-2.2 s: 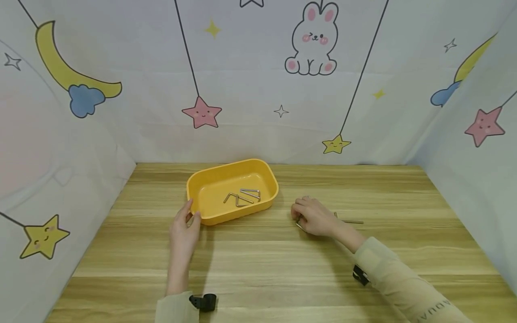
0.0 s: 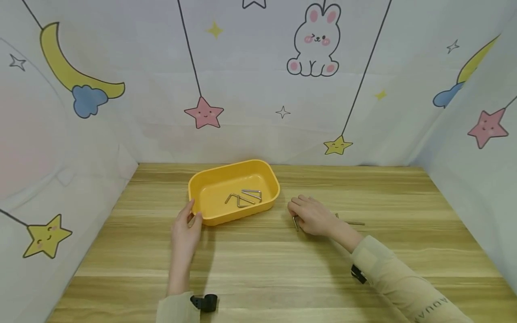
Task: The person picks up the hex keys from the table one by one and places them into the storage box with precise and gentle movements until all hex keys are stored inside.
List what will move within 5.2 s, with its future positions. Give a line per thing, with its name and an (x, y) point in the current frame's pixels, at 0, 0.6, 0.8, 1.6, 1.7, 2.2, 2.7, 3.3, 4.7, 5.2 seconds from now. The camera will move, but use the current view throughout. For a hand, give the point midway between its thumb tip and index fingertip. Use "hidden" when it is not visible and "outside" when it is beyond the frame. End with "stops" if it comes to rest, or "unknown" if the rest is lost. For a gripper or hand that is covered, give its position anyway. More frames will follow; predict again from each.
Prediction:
dark steel hex key: (295, 223) (293, 219) (292, 218) (276, 211) (273, 211) (264, 205) (251, 201) (239, 200) (225, 200) (223, 199)
right hand: (292, 214) (291, 211) (291, 210) (280, 205) (278, 204) (268, 199) (256, 196) (242, 192) (228, 197) (228, 196)

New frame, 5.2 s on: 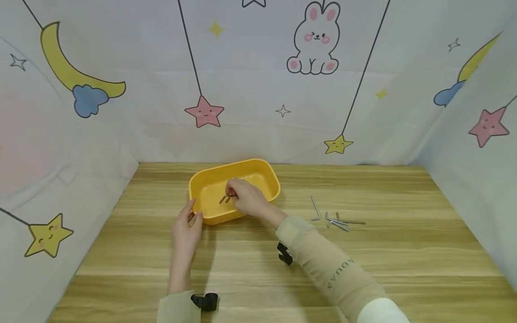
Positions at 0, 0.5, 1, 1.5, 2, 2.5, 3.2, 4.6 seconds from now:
dark steel hex key: (224, 198) (227, 206) (223, 209) stops
right hand: (228, 195) (229, 195) (229, 193) (235, 195) (243, 198) (254, 202) (270, 205) (298, 206)

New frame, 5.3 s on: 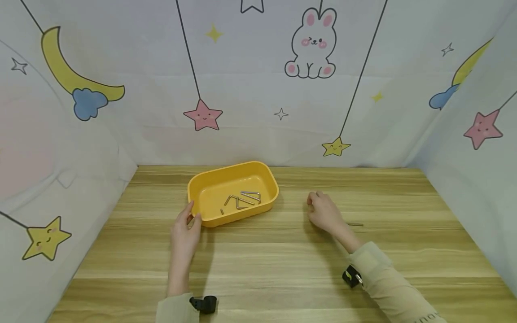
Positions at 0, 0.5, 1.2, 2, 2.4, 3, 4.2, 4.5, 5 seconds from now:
shiny silver hex key: hidden hidden (307, 201) (305, 204) (305, 205) (300, 201) (283, 193) (275, 191) (259, 187)
right hand: (305, 208) (308, 208) (307, 205) (305, 207) (303, 207) (299, 205) (281, 194) (272, 192) (259, 190)

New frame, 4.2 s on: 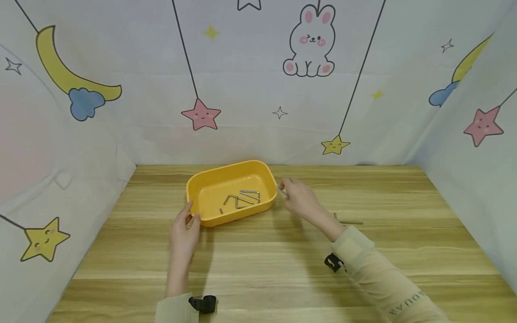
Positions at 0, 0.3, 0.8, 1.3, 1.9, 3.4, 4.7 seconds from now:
shiny silver hex key: (282, 191) (274, 190) (258, 185) (247, 187) (242, 192) (249, 202) (249, 202)
right hand: (281, 193) (271, 191) (258, 188) (249, 189) (244, 192) (251, 197) (279, 209)

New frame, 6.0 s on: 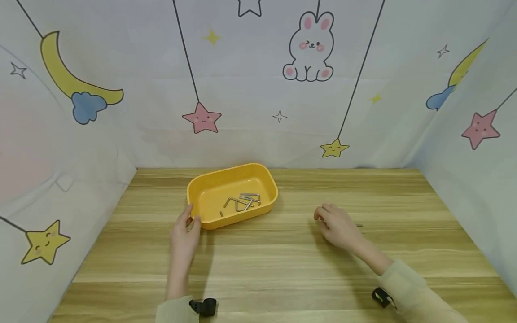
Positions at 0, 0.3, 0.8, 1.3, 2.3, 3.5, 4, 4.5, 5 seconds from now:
long dark hex key: (359, 226) (359, 226) (359, 226) (359, 226) (341, 225) (341, 225) (337, 220) (328, 215) (315, 211)
right hand: (314, 220) (323, 223) (332, 223) (339, 222) (341, 225) (342, 223) (338, 219) (325, 214) (315, 207)

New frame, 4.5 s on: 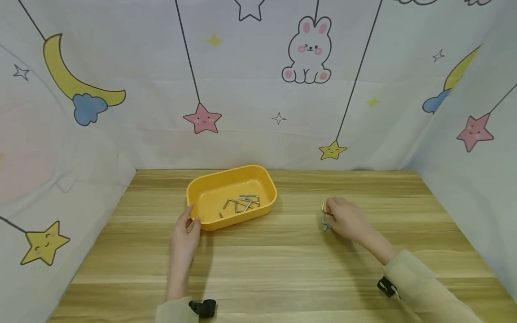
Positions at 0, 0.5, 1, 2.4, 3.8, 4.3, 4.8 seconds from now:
long dark hex key: (326, 212) (312, 207) (297, 203) (260, 194) (226, 200) (223, 204) (224, 212)
right hand: (324, 214) (314, 208) (298, 204) (263, 195) (229, 202) stops

